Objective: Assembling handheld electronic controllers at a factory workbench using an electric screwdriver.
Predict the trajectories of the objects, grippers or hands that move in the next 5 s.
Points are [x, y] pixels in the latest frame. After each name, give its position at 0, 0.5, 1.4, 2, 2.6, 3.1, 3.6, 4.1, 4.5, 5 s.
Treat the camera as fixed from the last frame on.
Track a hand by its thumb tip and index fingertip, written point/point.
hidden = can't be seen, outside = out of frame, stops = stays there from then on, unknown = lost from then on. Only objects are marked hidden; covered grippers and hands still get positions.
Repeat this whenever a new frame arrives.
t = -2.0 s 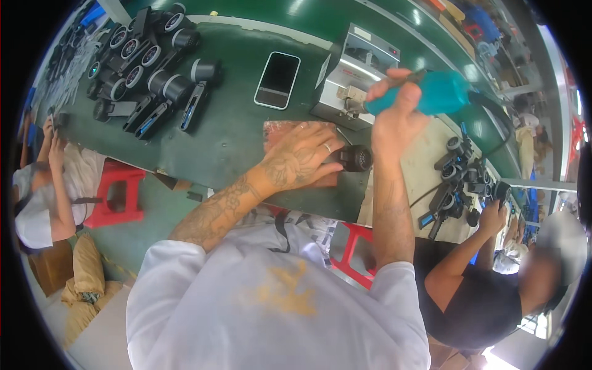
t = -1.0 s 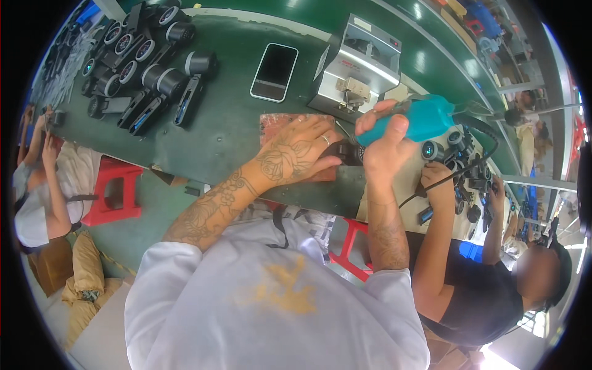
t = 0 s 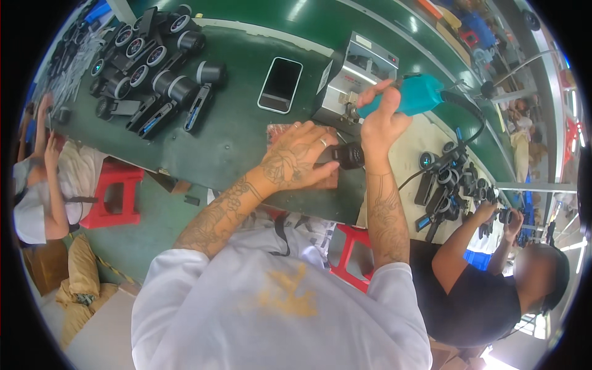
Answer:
teal electric screwdriver: [403, 98] [405, 140] [425, 182] [389, 190] [415, 228] [426, 201] [406, 94] [407, 112] [393, 112] [395, 104]
black handheld device with round head: [339, 155] [337, 154] [343, 177] hidden hidden hidden hidden hidden hidden hidden
black handheld device with round head: [425, 176] [425, 176] [425, 176] [425, 176] [427, 163] [361, 159] [337, 150] stops
left hand: [332, 164]/[333, 142] [327, 156]/[333, 140] [319, 186]/[323, 173] [247, 40]/[245, 27] [426, 183]/[420, 173] [349, 164]/[348, 152] [330, 157]/[330, 134] stops
right hand: [392, 86]/[378, 84] [399, 135]/[376, 120] [439, 186]/[404, 157] [372, 197]/[371, 176] [401, 230]/[399, 210] [426, 207]/[401, 177] [396, 85]/[380, 80] [398, 102]/[377, 96] [383, 106]/[364, 104] [387, 93]/[370, 93]

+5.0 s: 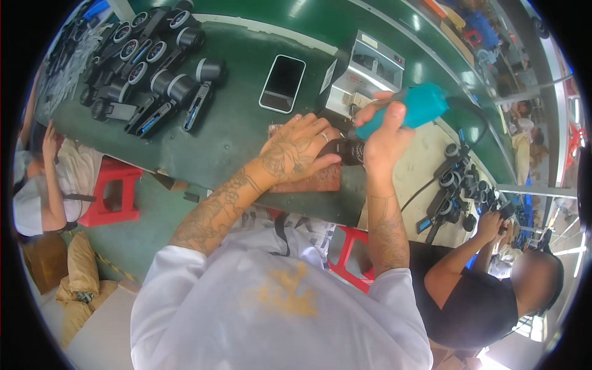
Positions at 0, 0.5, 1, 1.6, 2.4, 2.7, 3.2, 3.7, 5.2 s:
teal electric screwdriver: [405, 110] [411, 103] [412, 138] [415, 148] [412, 150] [418, 148] [412, 150] [405, 146] [410, 244]
black handheld device with round head: hidden hidden hidden hidden [422, 176] [422, 176] [422, 176] [422, 176] [438, 162]
left hand: [334, 158]/[335, 134] [330, 150]/[336, 135] [328, 150]/[337, 136] [327, 158]/[331, 153] [328, 159]/[333, 152] [330, 155]/[332, 150] [330, 158]/[335, 149] [329, 153]/[336, 140] [438, 178]/[426, 161]
right hand: [398, 99]/[380, 97] [403, 93]/[385, 93] [408, 132]/[383, 118] [421, 153]/[384, 121] [413, 157]/[383, 121] [417, 152]/[389, 124] [408, 153]/[382, 132] [392, 147]/[373, 135] [403, 258]/[382, 223]

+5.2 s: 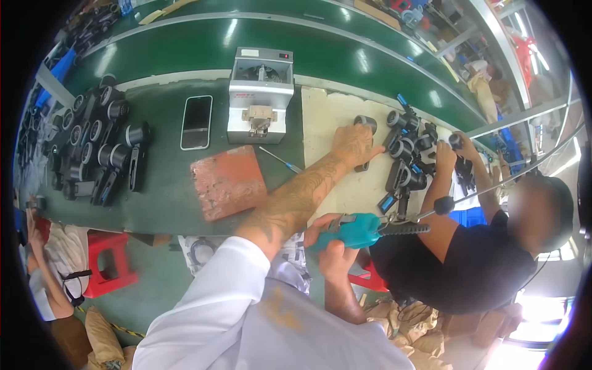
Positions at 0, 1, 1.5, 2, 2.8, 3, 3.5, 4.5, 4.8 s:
teal electric screwdriver: [350, 231] [305, 96] [292, 97] [293, 125] [290, 89] [292, 88] [301, 133] [349, 181] [334, 189]
black handheld device with round head: [364, 136] [245, 186] [236, 177] [234, 179] [232, 176] [233, 177] [230, 175] [193, 187] hidden
left hand: [382, 151]/[365, 140] [260, 186]/[256, 167] [258, 180]/[257, 160] [260, 184]/[260, 160] [255, 175]/[256, 159] [255, 174]/[256, 160] [253, 174]/[254, 158] [225, 191]/[221, 175] [80, 129]/[73, 126]
right hand: [337, 249]/[317, 219] [292, 94]/[282, 89] [272, 93]/[267, 100] [273, 128]/[269, 124] [271, 84]/[268, 87] [277, 82]/[269, 89] [283, 134]/[273, 128] [374, 184]/[327, 162] [323, 193]/[311, 183]

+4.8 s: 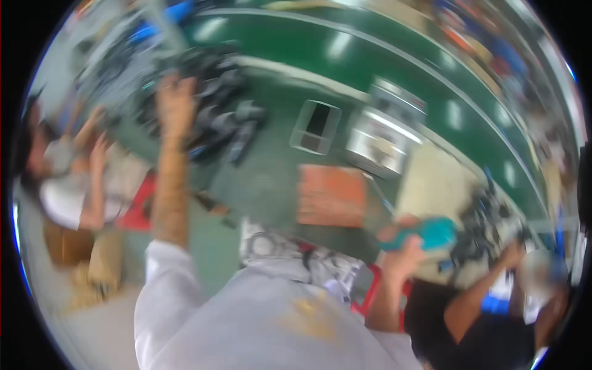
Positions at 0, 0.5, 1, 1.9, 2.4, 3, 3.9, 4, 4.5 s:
teal electric screwdriver: [421, 235] [403, 240] [411, 251] [450, 176] [421, 136] [417, 162] [423, 137] [424, 147] [419, 175]
black handheld device with round head: hidden [489, 207] [475, 191] [374, 199] [364, 190] stops
left hand: [194, 78]/[184, 72] [453, 190]/[454, 179] [470, 201]/[463, 191] [359, 205]/[362, 187] [359, 199]/[363, 179] [360, 200]/[364, 180] [356, 191]/[363, 180] stops
right hand: [413, 236]/[403, 222] [389, 242]/[397, 230] [399, 252]/[419, 236] [444, 177]/[425, 156] [412, 130]/[400, 129] [405, 157]/[392, 153] [414, 132]/[401, 131] [417, 141]/[403, 139] [410, 172]/[396, 164]

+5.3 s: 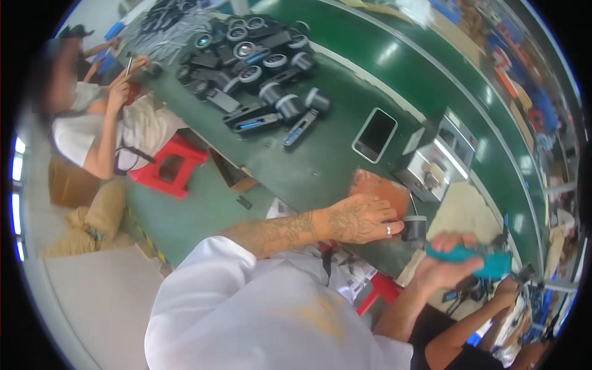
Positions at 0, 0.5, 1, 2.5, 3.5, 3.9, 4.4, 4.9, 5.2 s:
teal electric screwdriver: [470, 260] [438, 253] [430, 276] [467, 283] [475, 198] [464, 196] [470, 191] [473, 179] [468, 210]
black handheld device with round head: hidden hidden hidden [439, 239] [407, 213] stops
left hand: [384, 234]/[393, 221] [265, 33]/[260, 25] [463, 239]/[465, 228] [425, 240]/[435, 231] [400, 215]/[406, 198] [400, 218]/[406, 199] [399, 216]/[404, 199] [397, 211]/[405, 198] [397, 210]/[406, 199]
right hand: [479, 263]/[463, 235] [422, 251]/[421, 238] [413, 273]/[417, 261] [460, 279]/[453, 261] [473, 189]/[456, 178] [456, 189]/[443, 182] [467, 181]/[452, 174] [471, 172]/[456, 166] [466, 205]/[448, 191]

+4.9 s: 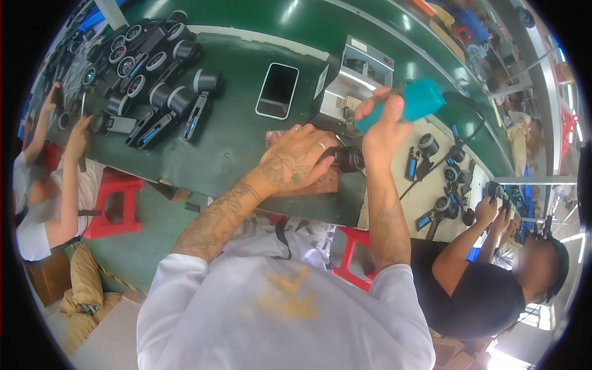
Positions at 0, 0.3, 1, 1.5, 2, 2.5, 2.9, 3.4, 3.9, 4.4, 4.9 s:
teal electric screwdriver: [404, 104] [407, 138] [402, 145] [437, 203] [422, 210] [438, 219] [429, 191] [402, 169] [401, 139] stops
black handheld device with exposed blue battery: [420, 154] [420, 154] [420, 154] [420, 154] [420, 154] [411, 160] [369, 164] [315, 195] [306, 207] [313, 186] [329, 185]
flat black plastic handle cover: [423, 168] [423, 168] [423, 168] [423, 168] [423, 168] [428, 177] [423, 187] [423, 187] [423, 187] [423, 187] hidden
left hand: [330, 161]/[334, 145] [329, 160]/[335, 145] [328, 165]/[332, 145] [146, 69]/[138, 61] [395, 153]/[402, 138] [403, 168]/[406, 157] [377, 159]/[382, 145] [309, 192]/[309, 176] [295, 205]/[298, 183] [293, 198]/[293, 185] [310, 200]/[308, 189]
right hand: [398, 97]/[379, 95] [401, 134]/[376, 124] [387, 138]/[367, 135] [396, 199]/[381, 182] [373, 206]/[380, 189] [391, 213]/[396, 200] [389, 192]/[406, 177] [359, 183]/[382, 166] [297, 225]/[316, 183] [323, 201]/[347, 168] [346, 193]/[359, 162]

